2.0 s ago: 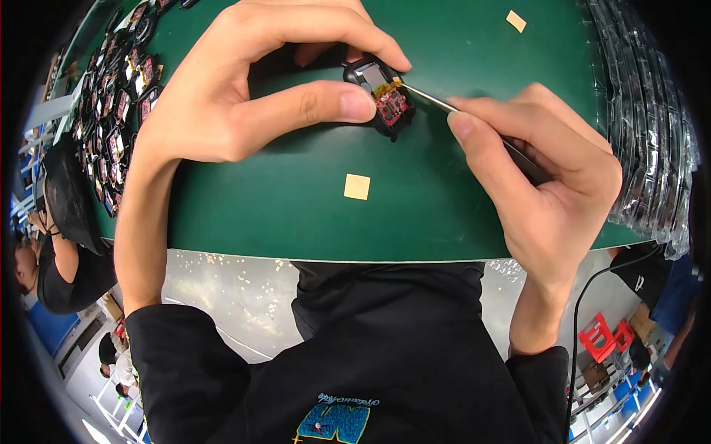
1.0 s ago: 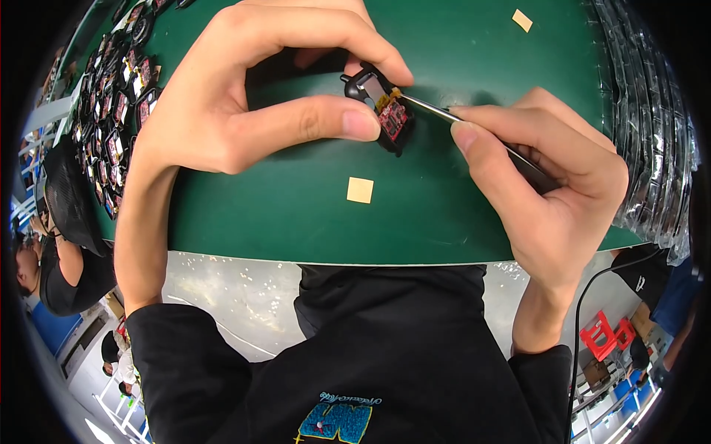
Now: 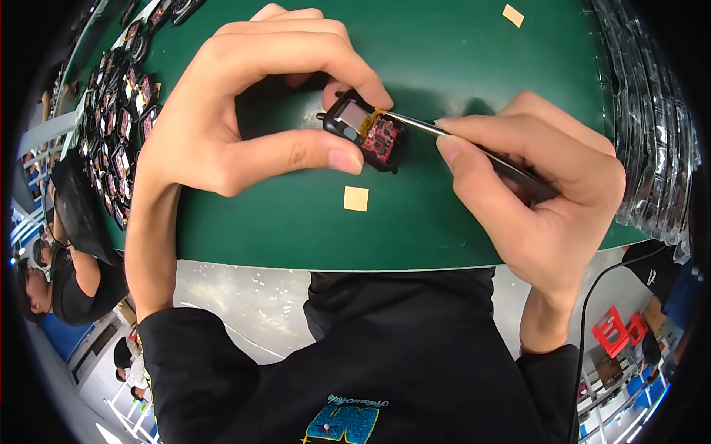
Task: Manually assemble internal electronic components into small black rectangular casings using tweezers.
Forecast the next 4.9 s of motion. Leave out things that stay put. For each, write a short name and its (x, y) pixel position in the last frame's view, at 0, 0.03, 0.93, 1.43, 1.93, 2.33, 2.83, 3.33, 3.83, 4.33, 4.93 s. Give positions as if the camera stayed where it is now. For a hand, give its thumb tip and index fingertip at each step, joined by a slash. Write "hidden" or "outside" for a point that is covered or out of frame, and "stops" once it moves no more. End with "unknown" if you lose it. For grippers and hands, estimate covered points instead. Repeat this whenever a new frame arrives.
metal tweezers: (467, 148) (466, 147) (466, 142) (465, 145) (464, 146) (464, 146) (471, 145) (468, 144) (463, 148) (501, 120) (476, 116)
black casing with red circuit board: (364, 130) (365, 130) (365, 126) (364, 126) (365, 123) (366, 124) (387, 114) (389, 117) (389, 116) (363, 97) hidden
left hand: (329, 183)/(356, 95) (327, 184)/(355, 95) (324, 173)/(363, 89) (327, 172)/(365, 97) (330, 171)/(363, 96) (330, 169)/(365, 96) (350, 159)/(392, 73) (355, 169)/(386, 75) (356, 164)/(387, 77) (346, 139)/(364, 63) unknown
right hand: (461, 147)/(452, 127) (461, 147)/(453, 127) (467, 148)/(456, 133) (459, 145)/(451, 133) (457, 145)/(452, 133) (456, 147)/(453, 135) (467, 137)/(464, 116) (468, 141)/(463, 118) (466, 145)/(458, 125) (490, 118)/(498, 97) (469, 117)/(465, 99)

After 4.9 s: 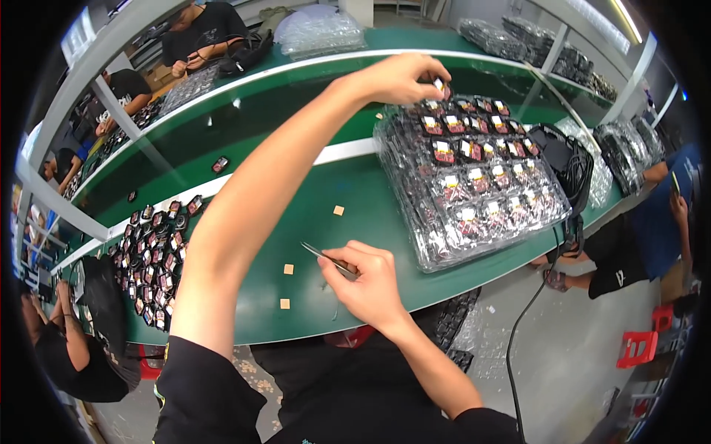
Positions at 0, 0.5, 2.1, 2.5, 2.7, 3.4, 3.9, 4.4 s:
metal tweezers: (331, 260) (330, 266) (342, 269) (341, 269) (336, 270) (340, 275) stops
black casing with red circuit board: (438, 88) (446, 107) stops
black casing with red circuit board: (220, 164) (220, 164) (287, 259) (295, 259) (295, 261) (294, 269) stops
left hand: (444, 98)/(449, 83) (268, 145)/(266, 132) (296, 294)/(306, 255) (296, 298)/(304, 253) (295, 295)/(299, 254) (287, 303)/(297, 261) stops
right hand: (326, 260)/(326, 255) (326, 265)/(326, 258) (341, 270)/(336, 264) (340, 271)/(332, 261) (340, 273)/(329, 259) (341, 279)/(331, 268) stops

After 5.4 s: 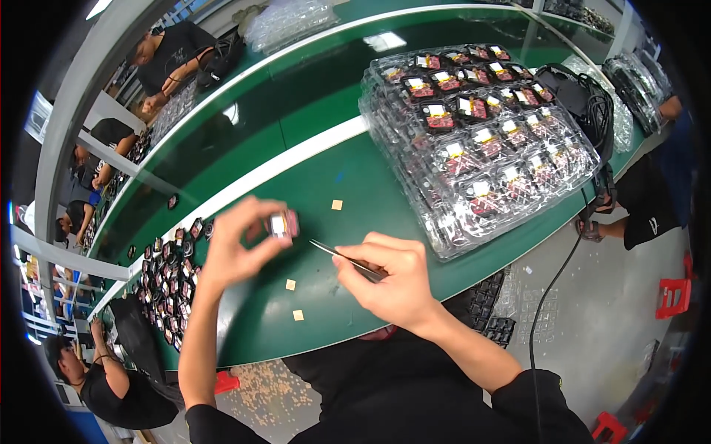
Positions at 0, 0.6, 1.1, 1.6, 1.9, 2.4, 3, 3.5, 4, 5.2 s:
metal tweezers: (348, 260) (342, 257) (348, 259) (354, 255) (354, 246) (351, 252) (351, 271) (348, 268) (345, 270) (347, 278)
black casing with red circuit board: (282, 225) (400, 69) stops
black casing with red circuit board: (172, 201) (172, 201) (211, 217) (263, 237) (268, 252) (265, 258) (291, 276) (292, 275) (289, 277) (291, 282)
left hand: (288, 242)/(284, 211) (390, 68)/(405, 43) (201, 189)/(198, 177) (276, 238)/(283, 215) (300, 267)/(291, 230) (285, 269)/(282, 235) (310, 302)/(311, 259) (305, 298)/(306, 255) (300, 298)/(305, 259) (297, 302)/(306, 269)
right hand: (339, 257)/(338, 247) (334, 258)/(333, 248) (341, 259)/(338, 250) (348, 255)/(348, 245) (351, 249)/(351, 239) (350, 255)/(348, 244) (350, 271)/(343, 267) (348, 271)/(337, 260) (344, 272)/(332, 263) (346, 279)/(336, 273)

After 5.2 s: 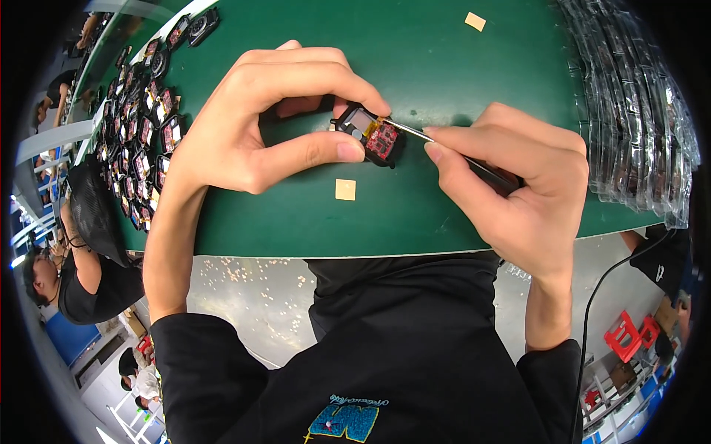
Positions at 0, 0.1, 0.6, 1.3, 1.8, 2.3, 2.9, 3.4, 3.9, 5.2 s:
metal tweezers: (453, 151) (454, 152) (472, 128) (431, 114) (449, 120) (450, 133) (491, 118) (492, 113) (479, 133) (459, 134)
black casing with red circuit board: hidden hidden hidden hidden hidden (134, 43) (354, 56) (365, 112) (388, 119) (376, 120)
left hand: (341, 167)/(371, 109) (337, 170)/(371, 110) (357, 167)/(371, 98) unknown
right hand: (447, 151)/(438, 134) (447, 151)/(438, 134) (462, 122)/(462, 105) (430, 119)/(425, 103) (448, 124)/(441, 117) (440, 132)/(438, 115) (482, 114)/(485, 94) (480, 115)/(488, 95) (465, 138)/(470, 113) (450, 139)/(444, 118)

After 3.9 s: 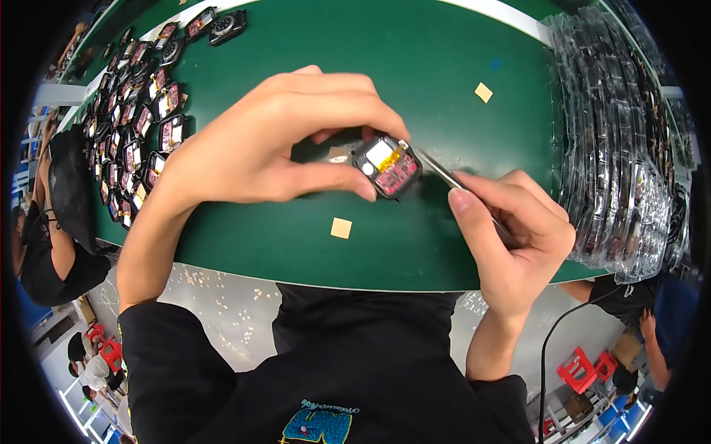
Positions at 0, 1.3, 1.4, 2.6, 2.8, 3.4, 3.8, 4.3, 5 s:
metal tweezers: (467, 193) (449, 191) (449, 192) (444, 199) (468, 187) (454, 169) (453, 173) (462, 185) (472, 176)
black casing with red circuit board: (388, 165) (377, 165) (377, 166) (370, 167) (381, 160) (680, 178) (662, 175) hidden hidden
black casing with red circuit board: hidden hidden hidden hidden hidden hidden hidden outside (397, 130)
left hand: (353, 196)/(390, 141) (349, 201)/(388, 137) (349, 201)/(388, 137) (344, 199)/(383, 146) (355, 190)/(394, 138) (673, 190)/(688, 172) (660, 192)/(667, 184) outside (385, 153)/(414, 107)
right hand: (453, 195)/(462, 175) (440, 193)/(439, 175) (440, 193)/(439, 175) (442, 194)/(442, 183) (459, 181)/(462, 170) (449, 170)/(449, 152) (443, 165)/(438, 153) (450, 186)/(453, 169) (463, 171)/(470, 161)

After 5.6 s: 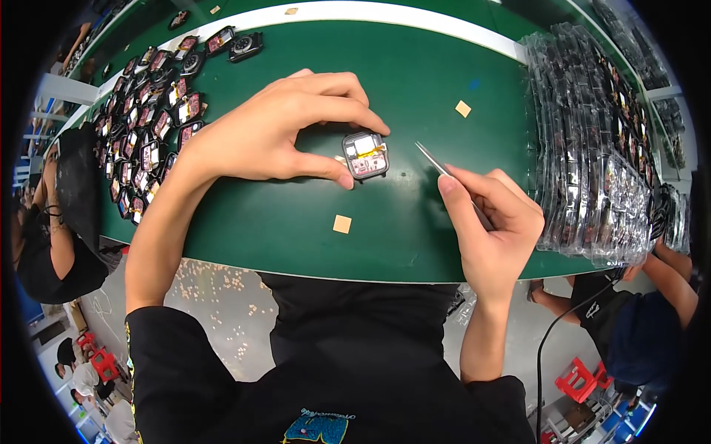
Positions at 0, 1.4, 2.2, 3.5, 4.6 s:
metal tweezers: (455, 183) (435, 196) stops
black casing with red circuit board: (366, 155) (382, 167) (380, 167) (375, 171) (372, 173)
left hand: (341, 192)/(375, 131) (362, 200)/(388, 144) (358, 196)/(384, 147) (350, 203)/(384, 151) (345, 207)/(382, 154)
right hand: (446, 180)/(451, 169) (427, 194)/(430, 176) (428, 192)/(426, 175) (431, 190)/(428, 175) (425, 196)/(421, 182)

